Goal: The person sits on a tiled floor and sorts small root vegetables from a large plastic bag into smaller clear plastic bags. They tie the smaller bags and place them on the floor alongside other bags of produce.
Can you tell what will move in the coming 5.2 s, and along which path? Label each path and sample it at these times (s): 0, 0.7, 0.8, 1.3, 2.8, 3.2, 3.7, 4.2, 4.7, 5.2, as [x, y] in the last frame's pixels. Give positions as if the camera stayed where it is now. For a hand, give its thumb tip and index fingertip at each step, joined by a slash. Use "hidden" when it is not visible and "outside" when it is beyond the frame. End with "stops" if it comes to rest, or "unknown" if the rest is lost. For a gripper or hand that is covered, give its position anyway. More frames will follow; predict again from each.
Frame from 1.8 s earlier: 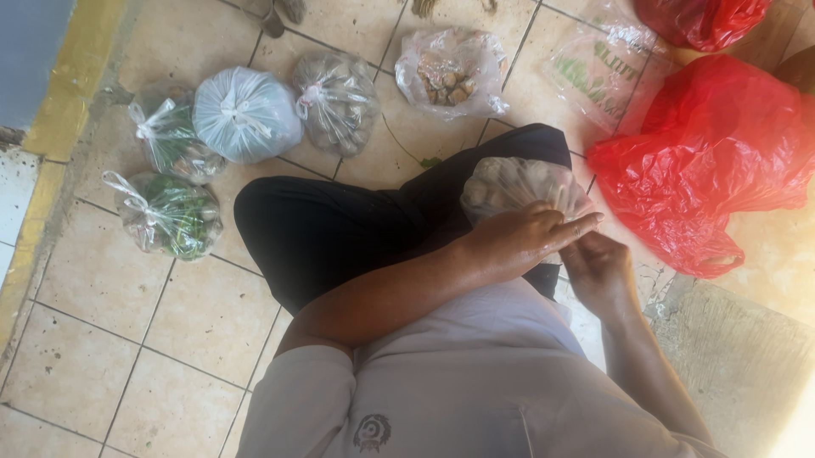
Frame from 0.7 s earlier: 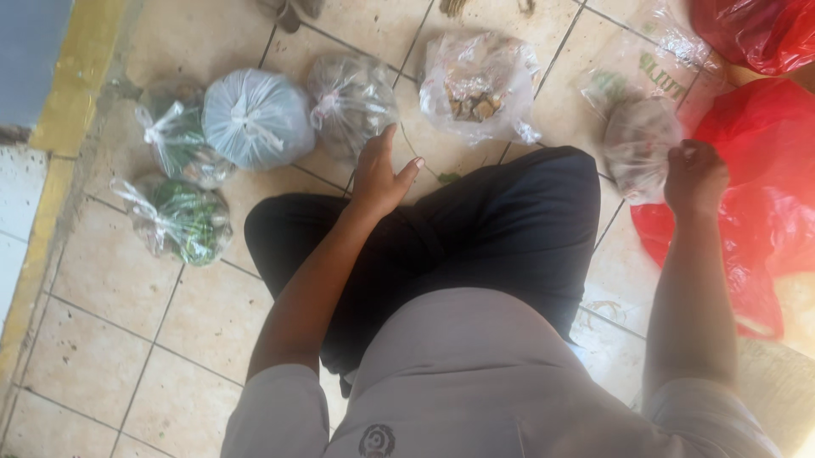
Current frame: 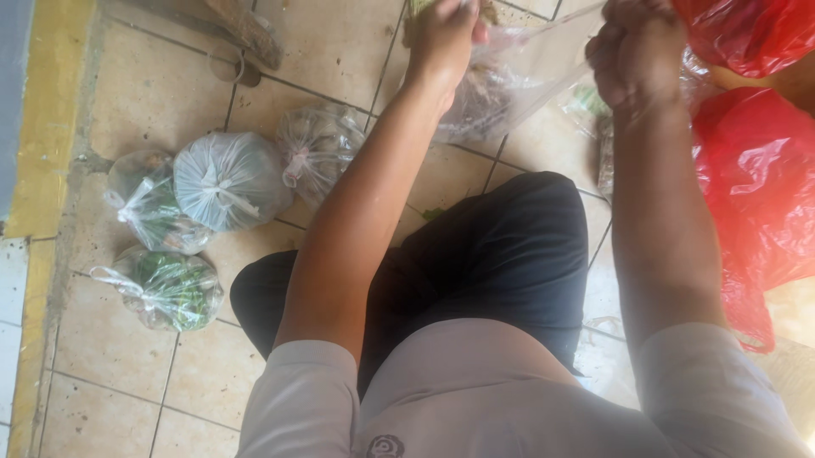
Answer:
open clear bag of small root pieces: [490, 89] [445, 129] [444, 126] [435, 141] [430, 150] stops
leafy celery stalks: hidden hidden hidden hidden outside outside [336, 67] [363, 64] [356, 103] [359, 132]
muddy celery root clump: [430, 32] [430, 32] [430, 32] [430, 32] outside outside [489, 19] [496, 64] [480, 37] [466, 14]
left hand: [476, 3]/[480, 7] [344, 170]/[341, 162] [366, 186]/[358, 179] [333, 160]/[312, 102] [301, 136]/[281, 104] [306, 137]/[276, 97] [441, 26]/outside [447, 20]/outside [466, 5]/[463, 4] outside
right hand: [603, 17]/[611, 22] [500, 94]/[519, 76] [483, 79]/[509, 52] [465, 131]/[471, 90] outside outside [458, 40]/[461, 18] [484, 48]/[499, 49] [486, 7]/[500, 12] [505, 11]/[515, 12]

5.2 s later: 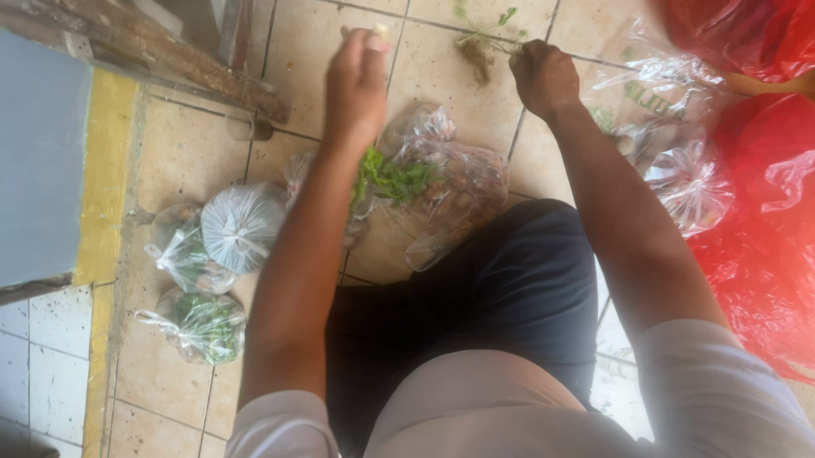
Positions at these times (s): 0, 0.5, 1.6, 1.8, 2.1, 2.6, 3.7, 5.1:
open clear bag of small root pieces: [448, 184] [448, 184] [457, 187] [459, 184] [454, 188] [468, 177] [456, 181] [448, 171]
leafy celery stalks: [386, 172] [253, 156] [341, 155] stops
muddy celery root clump: [478, 53] [477, 74] hidden hidden hidden hidden hidden hidden
left hand: [383, 39]/[387, 45] [111, 129]/[103, 117] [390, 214]/[389, 209] [399, 238]/[390, 231] [342, 207]/[320, 182] [353, 185]/[340, 155] [368, 193]/[370, 191] [406, 223]/[410, 209]
right hand: [515, 47]/[525, 46] [509, 46]/[504, 52] [504, 161]/[510, 160] [506, 153]/[512, 151] [494, 166]/[500, 168] [529, 142]/[539, 128] [471, 113]/[480, 94] [460, 222]/[442, 195]

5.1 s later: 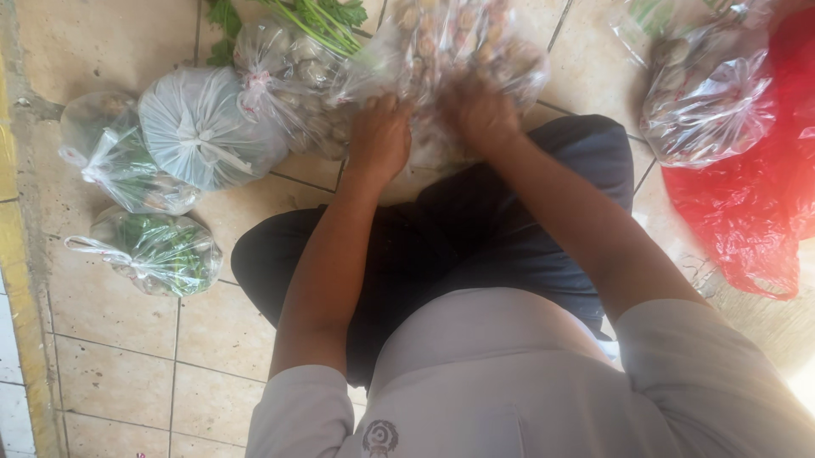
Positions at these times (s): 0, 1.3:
open clear bag of small root pieces: [452, 57] [457, 77]
left hand: [404, 129]/[409, 110] [347, 55]/[350, 40]
right hand: [465, 129]/[445, 92] [535, 8]/outside

